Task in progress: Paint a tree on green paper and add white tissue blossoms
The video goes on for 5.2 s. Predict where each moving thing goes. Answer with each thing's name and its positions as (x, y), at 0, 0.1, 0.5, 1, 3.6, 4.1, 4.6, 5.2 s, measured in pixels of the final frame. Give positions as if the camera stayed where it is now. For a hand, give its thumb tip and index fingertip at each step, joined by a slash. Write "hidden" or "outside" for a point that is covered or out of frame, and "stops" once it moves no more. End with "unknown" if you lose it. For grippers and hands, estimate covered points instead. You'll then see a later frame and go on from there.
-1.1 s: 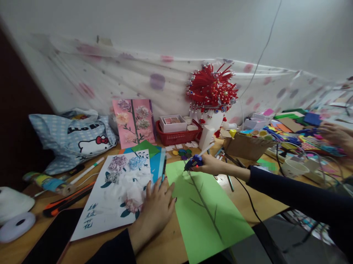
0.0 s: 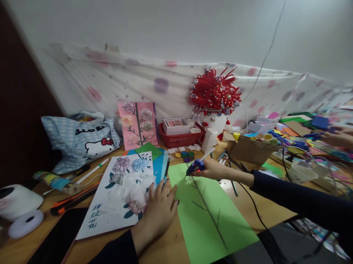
left hand: (177, 200)/(177, 187) (177, 200)/(177, 187) (176, 200)/(177, 187) (175, 200)/(176, 188) (241, 212)/(246, 215) (179, 195)/(177, 182) (178, 196)/(176, 185) (177, 195)/(175, 186)

